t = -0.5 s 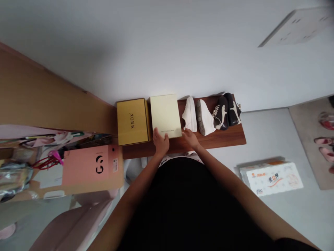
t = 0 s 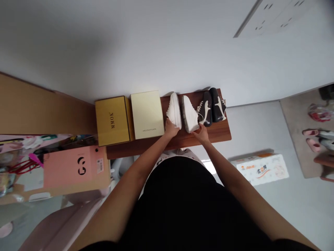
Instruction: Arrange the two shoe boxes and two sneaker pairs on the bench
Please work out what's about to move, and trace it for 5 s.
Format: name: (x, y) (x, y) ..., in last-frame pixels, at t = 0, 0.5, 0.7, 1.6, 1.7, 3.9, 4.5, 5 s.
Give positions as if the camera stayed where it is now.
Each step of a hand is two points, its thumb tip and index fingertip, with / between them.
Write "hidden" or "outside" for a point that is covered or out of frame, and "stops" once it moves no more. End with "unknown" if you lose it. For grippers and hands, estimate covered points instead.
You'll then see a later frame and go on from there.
white sneaker: (189, 114) (188, 112) (187, 110) (185, 107) (186, 107) (187, 110) stops
left hand: (179, 130)/(170, 120) (179, 128)/(176, 123) (180, 127)/(178, 122) (178, 121)/(179, 121) (178, 121)/(178, 121) unknown
right hand: (191, 132)/(198, 125) (188, 131)/(189, 128) (187, 129)/(188, 127) (185, 123)/(184, 122) (186, 123)/(185, 122) (218, 116)/(218, 112) (185, 140)/(186, 139) (154, 132)/(156, 135)

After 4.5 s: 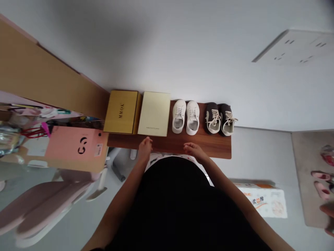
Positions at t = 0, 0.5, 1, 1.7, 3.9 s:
yellow MMOK shoe box: (122, 112) (122, 111) (104, 111) (124, 112) (124, 110)
white sneaker: (193, 118) (193, 118) (193, 118) (193, 118) (195, 126)
left hand: (149, 138)/(150, 142) (117, 128)/(117, 132) (105, 130)/(103, 132) (124, 139)/(129, 138) (175, 129)/(172, 125)
right hand: (184, 147)/(185, 146) (156, 131)/(158, 134) (143, 132)/(154, 131) (149, 140)/(147, 139) (195, 135)/(194, 140)

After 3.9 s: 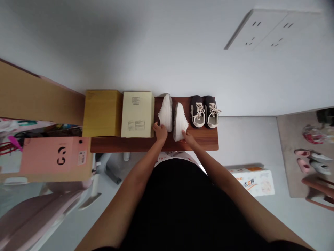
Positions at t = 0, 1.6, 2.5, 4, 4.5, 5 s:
yellow MMOK shoe box: (102, 113) (102, 113) (102, 113) (105, 114) (98, 118) (93, 124)
left hand: (160, 127)/(158, 123) (193, 133)/(194, 130) (112, 145)/(117, 142) (95, 120)/(99, 119) (85, 121)/(100, 126) (62, 126)/(84, 128)
right hand: (182, 131)/(181, 136) (217, 127)/(220, 125) (122, 148)/(125, 145) unknown

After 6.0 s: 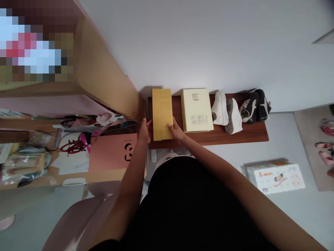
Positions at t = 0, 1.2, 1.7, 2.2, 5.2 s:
left hand: (145, 118)/(155, 120) (150, 124)/(148, 120) unknown
right hand: (167, 123)/(172, 116) (173, 120)/(173, 116) (173, 123)/(174, 120) (178, 122)/(181, 117) (214, 119)/(206, 121)

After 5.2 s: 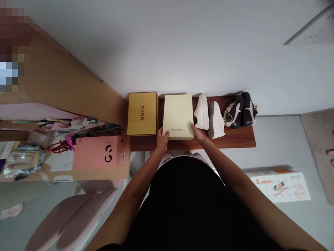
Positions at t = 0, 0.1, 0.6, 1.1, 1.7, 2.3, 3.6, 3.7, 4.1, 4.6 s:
cream shoe box: (178, 116) (178, 117) (175, 113) (175, 112) stops
white sneaker: (216, 121) (216, 121) (216, 121) (216, 121) (212, 119) (213, 111) stops
left hand: (168, 131)/(164, 128) (168, 131)/(164, 128) (167, 130)/(162, 126) (170, 129)/(163, 124) (206, 129)/(199, 122) (204, 128)/(202, 123) (218, 121)/(215, 117) (226, 122)/(224, 118) (234, 126)/(231, 123) (239, 123)/(236, 120)
right hand: (192, 124)/(187, 125) (191, 124)/(187, 127) (187, 120)/(185, 123) (192, 123)/(192, 123) (215, 138)/(216, 134) (214, 131)/(215, 129) (236, 119)/(235, 116) (247, 119)/(253, 115) (241, 124)/(246, 123) (244, 125)/(245, 123)

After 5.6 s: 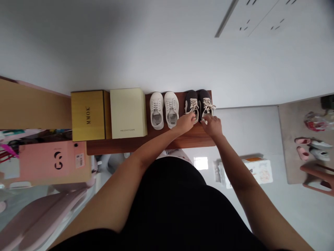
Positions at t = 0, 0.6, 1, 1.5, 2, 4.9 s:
yellow MMOK shoe box: (89, 115) (89, 115) (90, 116) (54, 122) (91, 122) (91, 116)
cream shoe box: (128, 113) (128, 113) (131, 114) (121, 124) (130, 121) (128, 115)
left hand: (194, 120)/(194, 119) (135, 157)/(133, 159) (88, 137)/(92, 138) (68, 145)/(62, 144) (101, 151)/(108, 149) (197, 119)/(198, 119)
right hand: (202, 122)/(203, 120) (165, 150)/(165, 149) (136, 135)/(136, 137) (114, 143)/(128, 141) (122, 149)/(123, 149) (208, 117)/(207, 118)

